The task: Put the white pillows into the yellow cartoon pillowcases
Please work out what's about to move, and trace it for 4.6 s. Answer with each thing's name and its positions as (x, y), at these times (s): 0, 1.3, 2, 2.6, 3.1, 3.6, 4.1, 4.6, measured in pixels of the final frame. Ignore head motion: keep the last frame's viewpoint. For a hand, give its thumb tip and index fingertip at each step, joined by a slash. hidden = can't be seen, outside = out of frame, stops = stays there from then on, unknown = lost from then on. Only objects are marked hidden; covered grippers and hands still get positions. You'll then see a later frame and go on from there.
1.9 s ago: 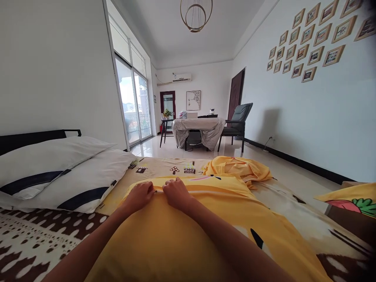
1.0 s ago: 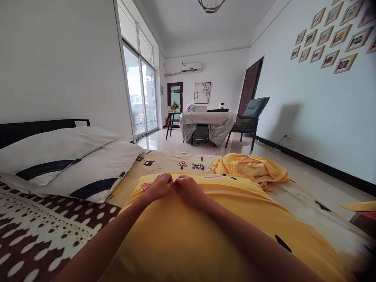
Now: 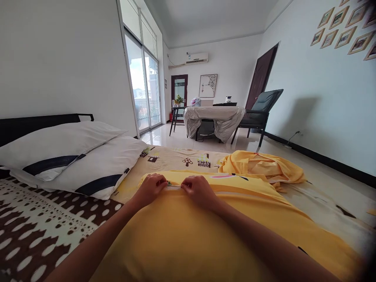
left hand: (167, 183)/(166, 188) (181, 184)/(186, 187) (157, 193)/(161, 197) (184, 191)/(180, 191) (192, 183)/(191, 189) (176, 182)/(176, 189) (163, 183)/(160, 191) (154, 185)/(152, 192)
right hand: (184, 185)/(180, 188) (195, 181)/(198, 188) (197, 185)/(199, 191) (195, 184)/(197, 190) (196, 184)/(195, 190) (191, 185)/(192, 190) (171, 186)/(170, 188) (175, 190)/(171, 192)

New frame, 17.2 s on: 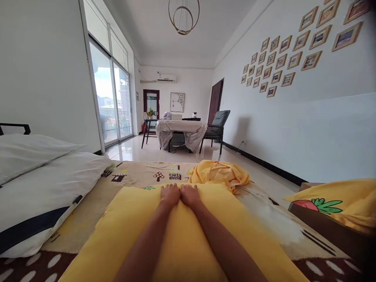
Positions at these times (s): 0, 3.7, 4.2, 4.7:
pillow in yellow cartoon pillowcase: (179, 233) outside stops
left hand: (179, 190)/(175, 188) (162, 177)/(168, 176) (160, 189)/(162, 189) (164, 190)/(166, 192)

